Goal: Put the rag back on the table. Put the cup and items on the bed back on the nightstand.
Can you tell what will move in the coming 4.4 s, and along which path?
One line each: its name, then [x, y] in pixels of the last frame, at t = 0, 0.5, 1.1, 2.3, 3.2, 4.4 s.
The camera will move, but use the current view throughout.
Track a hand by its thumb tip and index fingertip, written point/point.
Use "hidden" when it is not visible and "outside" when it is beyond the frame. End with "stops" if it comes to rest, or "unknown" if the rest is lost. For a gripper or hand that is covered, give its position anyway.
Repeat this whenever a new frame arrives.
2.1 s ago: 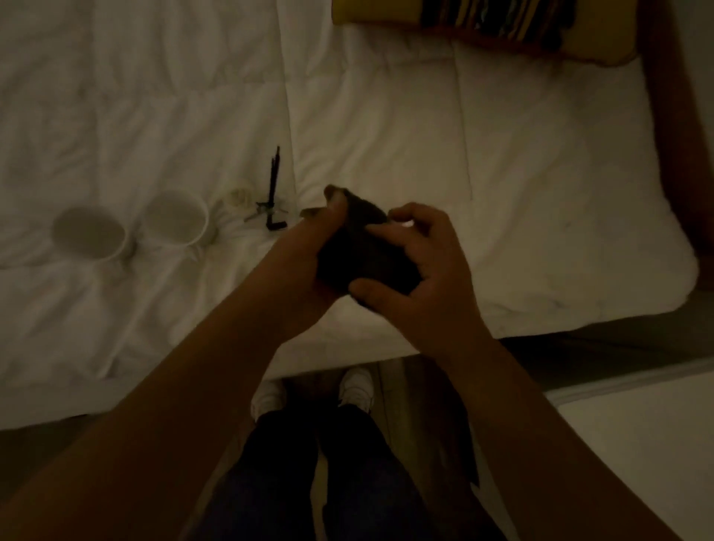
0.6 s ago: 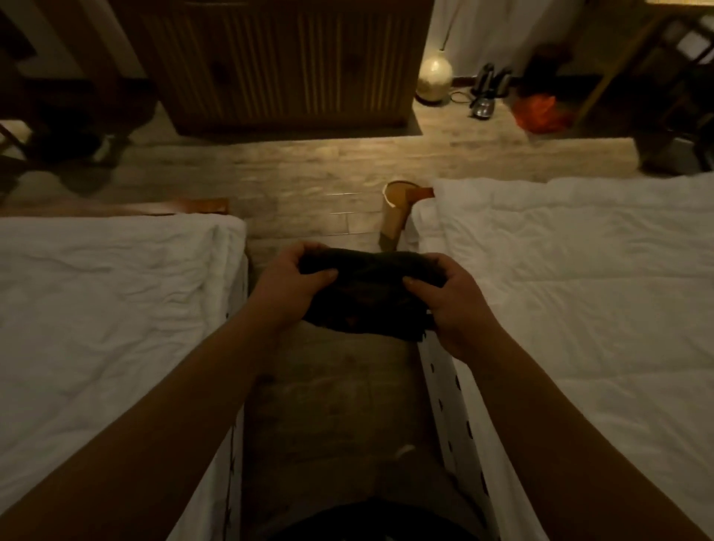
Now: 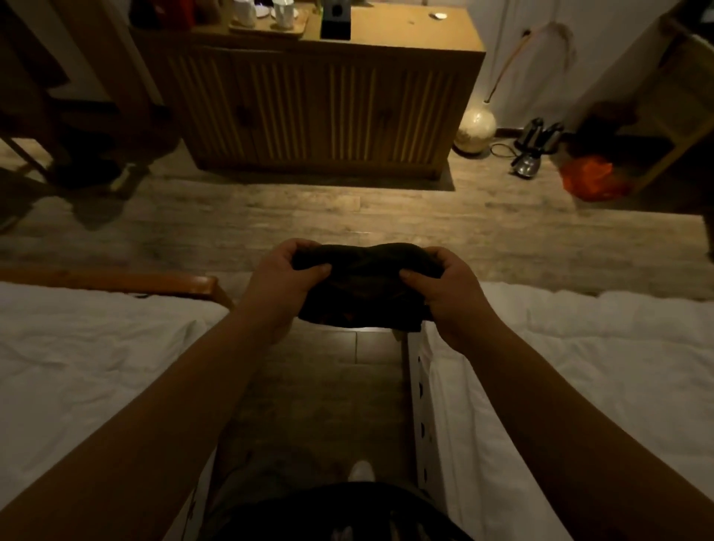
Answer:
dark green rag: [364, 287] [346, 114] [374, 22] [379, 19] [395, 24] [395, 24]
left hand: [327, 267]/[325, 248] [323, 105]/[323, 90] [356, 16]/[357, 8] [366, 17]/[368, 12] outside [451, 11]/[475, 12]
right hand: [400, 273]/[408, 257] [372, 112]/[379, 106] [391, 23]/[395, 17] [391, 17]/[394, 14] [402, 8]/[414, 6] [445, 35]/[469, 38]

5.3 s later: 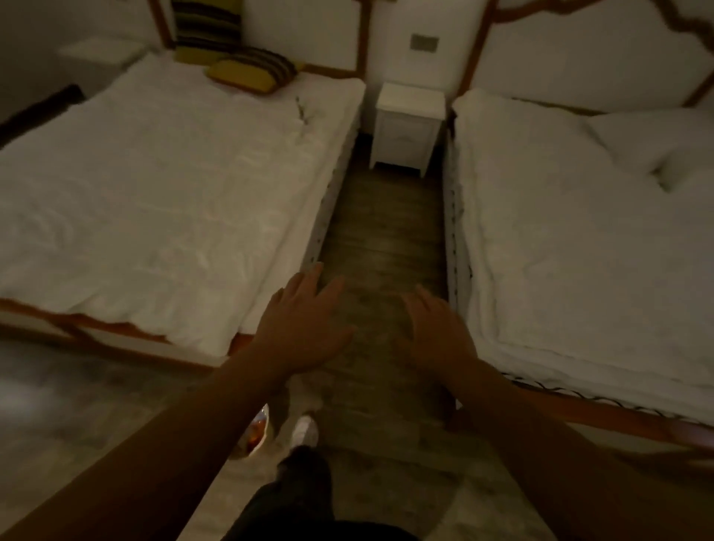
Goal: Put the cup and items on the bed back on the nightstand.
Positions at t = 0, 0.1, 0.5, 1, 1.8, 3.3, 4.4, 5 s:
white cup with handle: hidden hidden hidden [287, 136] [287, 136] [287, 136] [298, 117] [346, 85]
white cup with handle: hidden hidden hidden [293, 126] [293, 126] [293, 126] [303, 114] [355, 88]
left hand: [357, 325]/[341, 269] [366, 292]/[356, 239] [371, 185]/[365, 150] [396, 120]/[388, 94] [372, 56]/[362, 43] [299, 124]/[279, 119] [306, 125]/[292, 120] [352, 96]/[346, 90]
right hand: [384, 332]/[403, 287] [390, 304]/[411, 261] [388, 196]/[416, 176] [411, 135]/[425, 120] [385, 67]/[392, 55] [302, 120]/[287, 114] [308, 122]/[295, 116] [357, 99]/[349, 90]

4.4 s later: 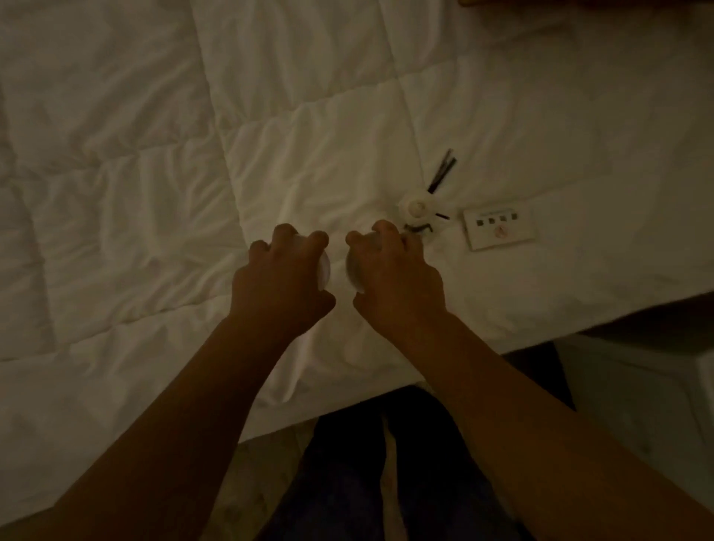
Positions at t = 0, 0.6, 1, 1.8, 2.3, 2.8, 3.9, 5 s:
white cup with handle: [312, 269] [640, 339] outside outside outside outside outside outside
white cup with handle: [364, 263] [668, 368] outside outside outside outside outside outside
small white sign card: [499, 225] [499, 225] [499, 225] [499, 225] [499, 225] [499, 225] [499, 225] [475, 226]
left hand: [331, 298]/[323, 236] [638, 371]/[667, 321] outside outside outside outside outside [425, 222]/[402, 200]
right hand: [362, 288]/[352, 232] [637, 382]/[683, 329] outside outside outside outside outside [470, 252]/[466, 206]

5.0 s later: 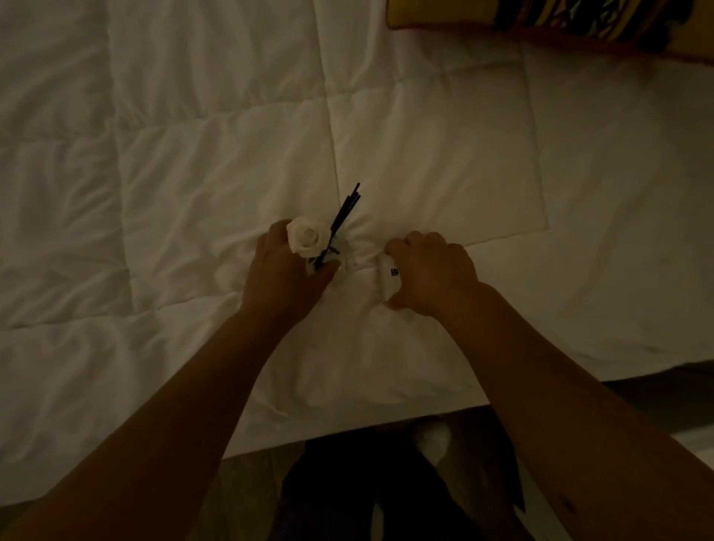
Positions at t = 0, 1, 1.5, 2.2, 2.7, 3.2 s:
reed diffuser with white rose: [319, 250] [395, 288] outside outside outside outside
small white sign card: [394, 274] [449, 270] [650, 350] outside outside outside
left hand: [332, 265]/[313, 235] [391, 282]/[378, 258] [651, 341]/[633, 304] outside outside outside
right hand: [381, 304]/[388, 250] [457, 274]/[460, 267] [666, 372]/[679, 356] outside outside outside

